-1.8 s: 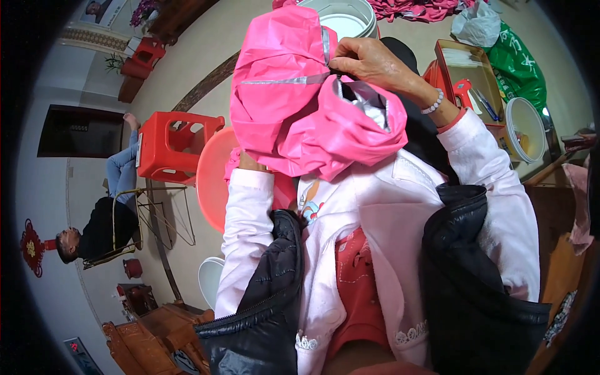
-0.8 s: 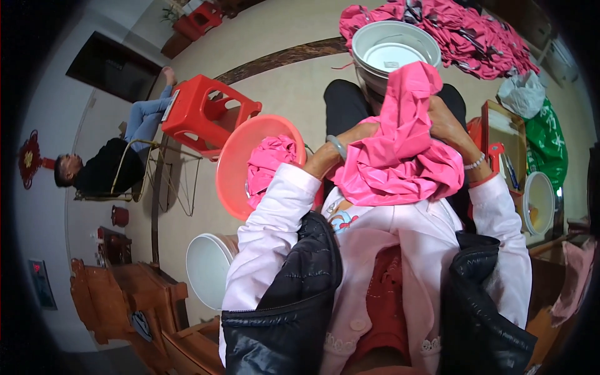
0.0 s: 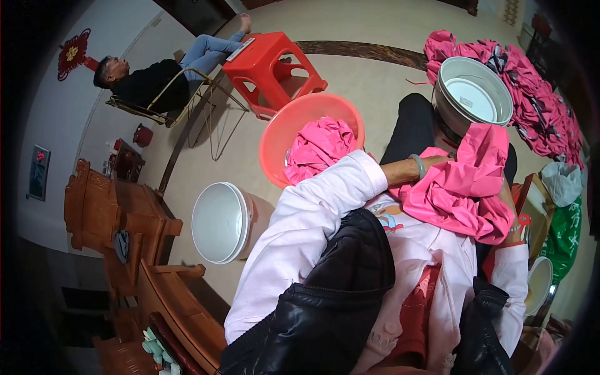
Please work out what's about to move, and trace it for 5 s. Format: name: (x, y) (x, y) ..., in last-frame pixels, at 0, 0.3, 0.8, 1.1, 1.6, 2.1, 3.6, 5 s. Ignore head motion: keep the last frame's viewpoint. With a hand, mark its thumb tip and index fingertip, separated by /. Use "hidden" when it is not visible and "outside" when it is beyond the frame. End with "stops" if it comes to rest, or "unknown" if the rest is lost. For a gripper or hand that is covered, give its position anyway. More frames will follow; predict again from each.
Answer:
pink umbrella with silver lining: (466, 183) (472, 180) (474, 185) (477, 178) (474, 172) (477, 179) (431, 109) (531, 88)
left hand: (450, 183)/(455, 175) (458, 181)/(459, 165) (451, 184)/(461, 165) (460, 179)/(460, 161) (459, 180)/(459, 160) (456, 180)/(462, 162) (403, 83)/(416, 73) (488, 188)/(488, 206)
right hand: (483, 178)/(489, 159) (492, 184)/(498, 169) (494, 182)/(498, 171) (501, 191)/(504, 185) (509, 172)/(510, 172) (522, 164)/(520, 168) (490, 154)/(495, 149) (519, 122)/(515, 121)

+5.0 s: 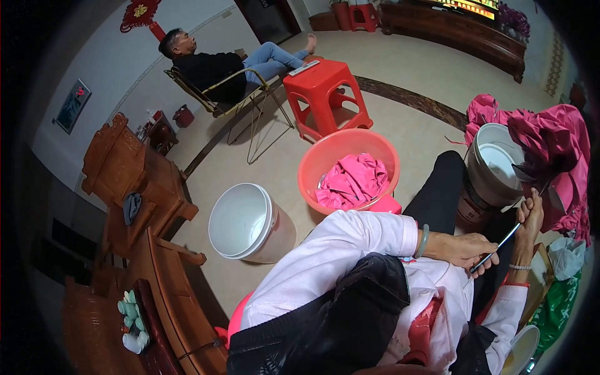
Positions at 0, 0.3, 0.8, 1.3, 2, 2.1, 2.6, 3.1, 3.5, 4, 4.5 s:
pink umbrella with silver lining: (551, 159) (553, 166) (553, 159) (560, 165) (560, 169) stops
left hand: (496, 245)/(493, 262) (496, 239)/(492, 259) (495, 243)/(491, 259) (492, 240)/(486, 252) (492, 240)/(484, 252) unknown

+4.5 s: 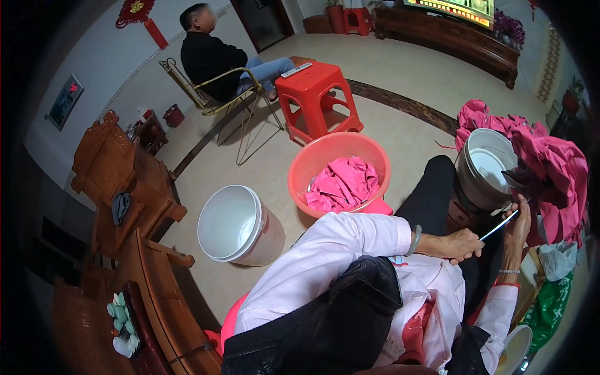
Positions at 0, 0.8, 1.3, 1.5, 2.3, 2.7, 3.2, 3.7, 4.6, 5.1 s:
pink umbrella with silver lining: (549, 173) (580, 171) (569, 144) (570, 132) hidden hidden hidden (530, 140) (507, 160) (505, 155)
left hand: (481, 246)/(476, 256) (494, 224)/(498, 236) (504, 219)/(507, 229) (509, 220)/(512, 230) (477, 252)/(484, 252) (481, 242)/(489, 241) (491, 223)/(501, 222) (451, 196)/(455, 188) (454, 190)/(459, 187) (451, 182)/(451, 183)
right hand: (524, 198)/(518, 195) (554, 164)/(550, 166) (553, 147)/(548, 147) (570, 122)/(562, 122) unknown

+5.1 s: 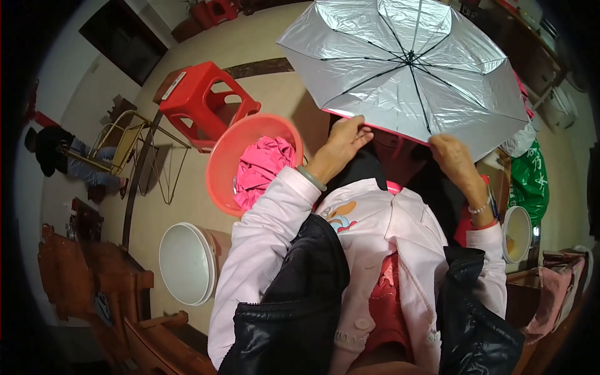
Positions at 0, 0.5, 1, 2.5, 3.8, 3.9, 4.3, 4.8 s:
pink umbrella with silver lining: (409, 66) (412, 64) (410, 64) (411, 91) (406, 109) (406, 109) (406, 89) (411, 71)
left hand: (362, 117)/(363, 118) (353, 118)/(353, 115) (376, 128)/(376, 130) (336, 101)/(336, 105) (358, 123)/(353, 127) (357, 122)/(352, 126) (365, 130)/(363, 133) (342, 115)/(341, 116)
right hand: (435, 147)/(437, 146) (439, 143)/(441, 144) (417, 156)/(418, 152) (425, 152)/(428, 149) (379, 138)/(389, 136) (381, 139)/(390, 137) (372, 146)/(378, 140) (398, 167)/(402, 164)

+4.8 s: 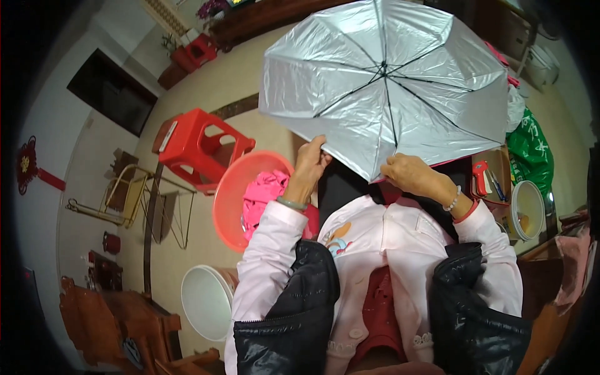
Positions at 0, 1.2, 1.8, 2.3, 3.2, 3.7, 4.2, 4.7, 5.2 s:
pink umbrella with silver lining: (383, 77) (382, 80) (380, 85) (378, 83) (376, 76) (379, 79) (379, 79) (374, 75) (370, 91)
red tagging gun: (481, 174) (481, 174) (481, 174) (481, 174) (481, 174) (478, 169) (481, 165) (507, 124) (451, 125)
left hand: (328, 137)/(327, 138) (370, 157)/(372, 148) (321, 133)/(314, 135) (378, 147)/(370, 141) (364, 142)/(364, 145) (367, 145)/(361, 142) (366, 143)/(361, 142) stops
right hand: (390, 176)/(394, 172) (409, 171)/(410, 167) (437, 161)/(440, 162) (419, 174)/(421, 173) (454, 137)/(453, 127) (479, 169)/(484, 169) (480, 174)/(487, 173) (509, 132)/(494, 121) (451, 133)/(440, 133)

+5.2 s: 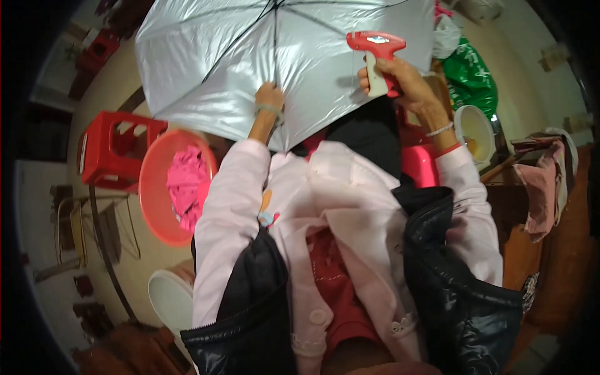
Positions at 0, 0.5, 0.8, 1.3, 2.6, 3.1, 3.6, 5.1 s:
pink umbrella with silver lining: (277, 33) (283, 62) (280, 60) (280, 63) (277, 64) (278, 64) (278, 64) (284, 42)
red tagging gun: (378, 53) (305, 76) (300, 83) (307, 91) (308, 92) (308, 91) (308, 90) (346, 50)
left hand: (276, 89)/(276, 89) (281, 88)/(288, 89) (279, 90)/(283, 89) (283, 92)/(283, 96) (280, 89)/(283, 93) (278, 88)/(282, 92) (277, 88)/(282, 91) (248, 84)/(249, 92)
right hand: (379, 61)/(364, 63) (299, 88)/(298, 88) (294, 93)/(293, 94) (299, 92)/(296, 95) (297, 95)/(294, 95) (297, 94)/(293, 96) (297, 95)/(293, 97) (337, 64)/(335, 71)

